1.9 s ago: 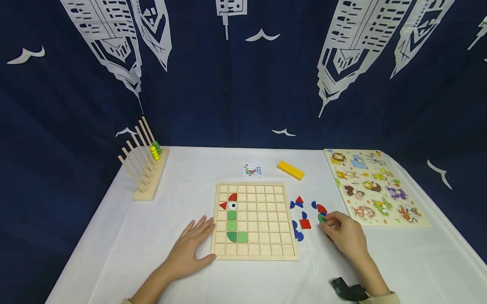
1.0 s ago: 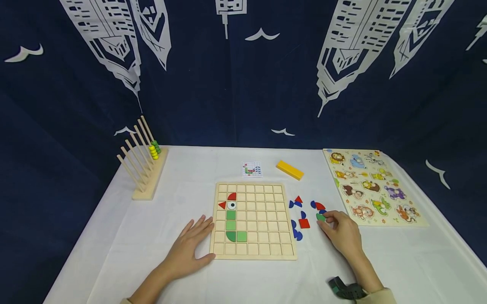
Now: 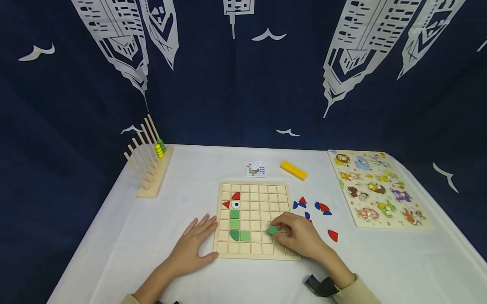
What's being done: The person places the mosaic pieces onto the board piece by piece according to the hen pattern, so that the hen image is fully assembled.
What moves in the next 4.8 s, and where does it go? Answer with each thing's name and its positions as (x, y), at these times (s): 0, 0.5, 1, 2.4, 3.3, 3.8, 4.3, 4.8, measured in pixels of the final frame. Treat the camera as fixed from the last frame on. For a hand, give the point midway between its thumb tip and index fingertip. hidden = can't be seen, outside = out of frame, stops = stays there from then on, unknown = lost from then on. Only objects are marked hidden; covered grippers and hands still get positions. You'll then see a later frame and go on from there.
green quarter-circle tile: (272, 230) (258, 236) stops
red triangle tile: (303, 200) (303, 200) (303, 200) (302, 200) (276, 219) (247, 246) stops
right hand: (278, 231) (262, 234) (263, 232) (310, 201) (283, 220) (255, 248) (251, 250) (257, 244)

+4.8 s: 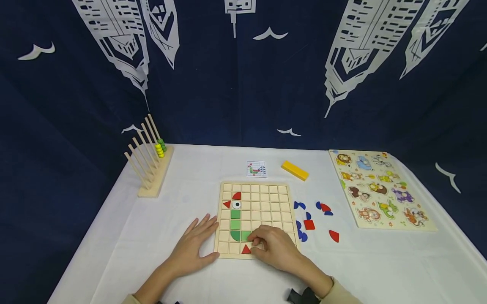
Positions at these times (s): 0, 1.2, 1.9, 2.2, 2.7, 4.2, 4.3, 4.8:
red quarter-circle tile: (326, 208) (325, 207) (324, 206) (322, 204) (306, 203) (250, 224) stops
right hand: (258, 244) (330, 212) (330, 209) (329, 208) (313, 205) (255, 223) stops

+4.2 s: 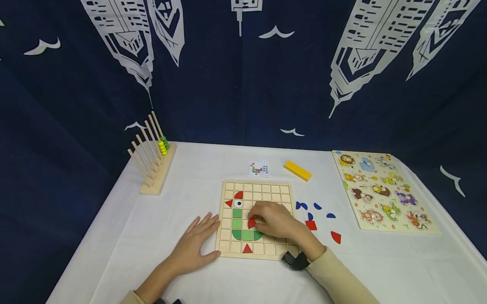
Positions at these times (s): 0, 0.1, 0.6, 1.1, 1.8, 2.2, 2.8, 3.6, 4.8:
red square tile: (311, 225) (311, 225) (311, 225) (311, 225) (311, 225) (311, 225) (311, 225) (271, 219) (259, 224)
right hand: (257, 222) (257, 221) (256, 224) (255, 223) (257, 223) (295, 219) (319, 226) (279, 223) (276, 225)

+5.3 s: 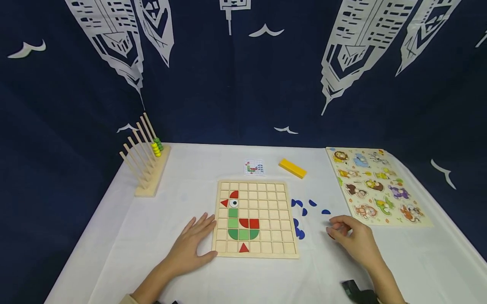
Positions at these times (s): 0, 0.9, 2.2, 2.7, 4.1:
red quarter-circle tile: (331, 230) (331, 226) (321, 219) (319, 216) (264, 223)
right hand: (333, 226) (340, 230) (326, 220) (323, 218) (268, 223)

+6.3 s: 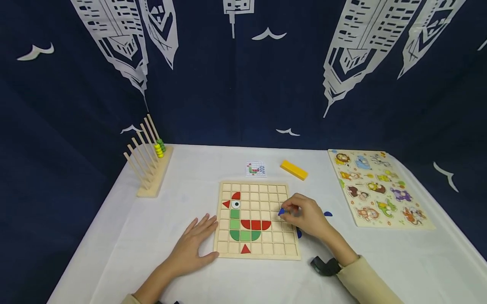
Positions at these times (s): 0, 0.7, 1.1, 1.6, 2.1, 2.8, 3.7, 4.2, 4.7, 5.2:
blue semicircle tile: (282, 211) (266, 216) stops
blue semicircle tile: (299, 234) (299, 234) (299, 234) (299, 234) (300, 232) (284, 206) (273, 205) stops
blue semicircle tile: (298, 223) (298, 223) (298, 223) (298, 223) (298, 223) (298, 223) (298, 223) (297, 220) (299, 221) (294, 213)
right hand: (287, 214) (272, 216) (296, 216) (305, 235) (305, 235) (289, 209) (301, 210) (302, 222) (304, 222) (299, 217)

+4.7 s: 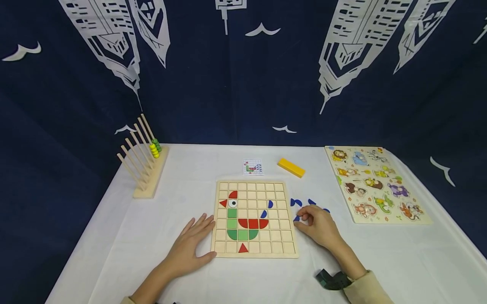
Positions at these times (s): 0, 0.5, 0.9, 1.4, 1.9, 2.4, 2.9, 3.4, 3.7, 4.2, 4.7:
blue semicircle tile: (297, 219) (292, 212) (274, 213) stops
blue semicircle tile: (305, 210) (305, 210) (305, 210) (305, 210) (305, 210) (305, 210) (305, 210) (300, 211) (299, 211) (299, 212) (277, 221)
right hand: (302, 221) (297, 215) (279, 214) (294, 215) (325, 213) (333, 209) (326, 209) (307, 212) (305, 212) (304, 212) (283, 223)

